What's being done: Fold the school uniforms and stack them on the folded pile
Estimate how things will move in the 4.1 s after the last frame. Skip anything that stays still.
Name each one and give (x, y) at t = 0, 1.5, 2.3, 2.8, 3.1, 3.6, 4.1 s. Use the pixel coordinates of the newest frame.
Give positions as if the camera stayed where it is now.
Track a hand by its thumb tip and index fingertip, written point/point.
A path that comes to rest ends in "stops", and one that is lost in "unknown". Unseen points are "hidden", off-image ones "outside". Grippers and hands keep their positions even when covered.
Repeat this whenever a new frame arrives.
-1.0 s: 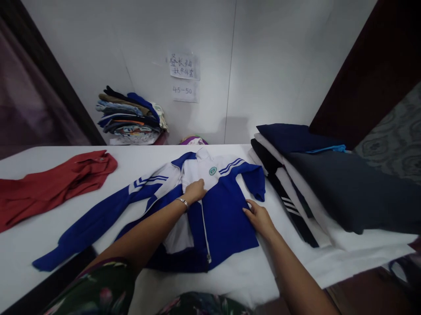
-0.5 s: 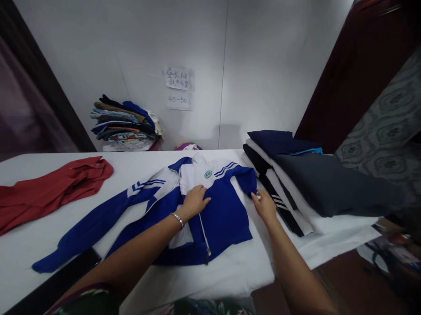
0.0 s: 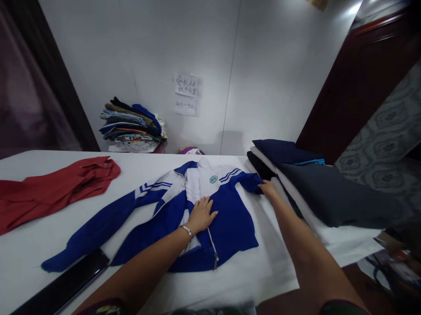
blue and white school uniform jacket: (196, 214) (195, 214) (188, 213) (186, 214) (189, 212) (188, 214) (186, 215)
left hand: (216, 211)/(212, 200) (219, 184)/(216, 181) (190, 157)/(191, 154) (202, 163)/(198, 158) (235, 217)/(230, 211) (220, 210)/(218, 205) (212, 193)/(211, 190)
right hand: (258, 184)/(257, 183) (248, 220)/(251, 208) (217, 234)/(212, 219) (221, 227)/(216, 220) (230, 202)/(226, 200) (229, 196)/(230, 190) (218, 173)/(223, 170)

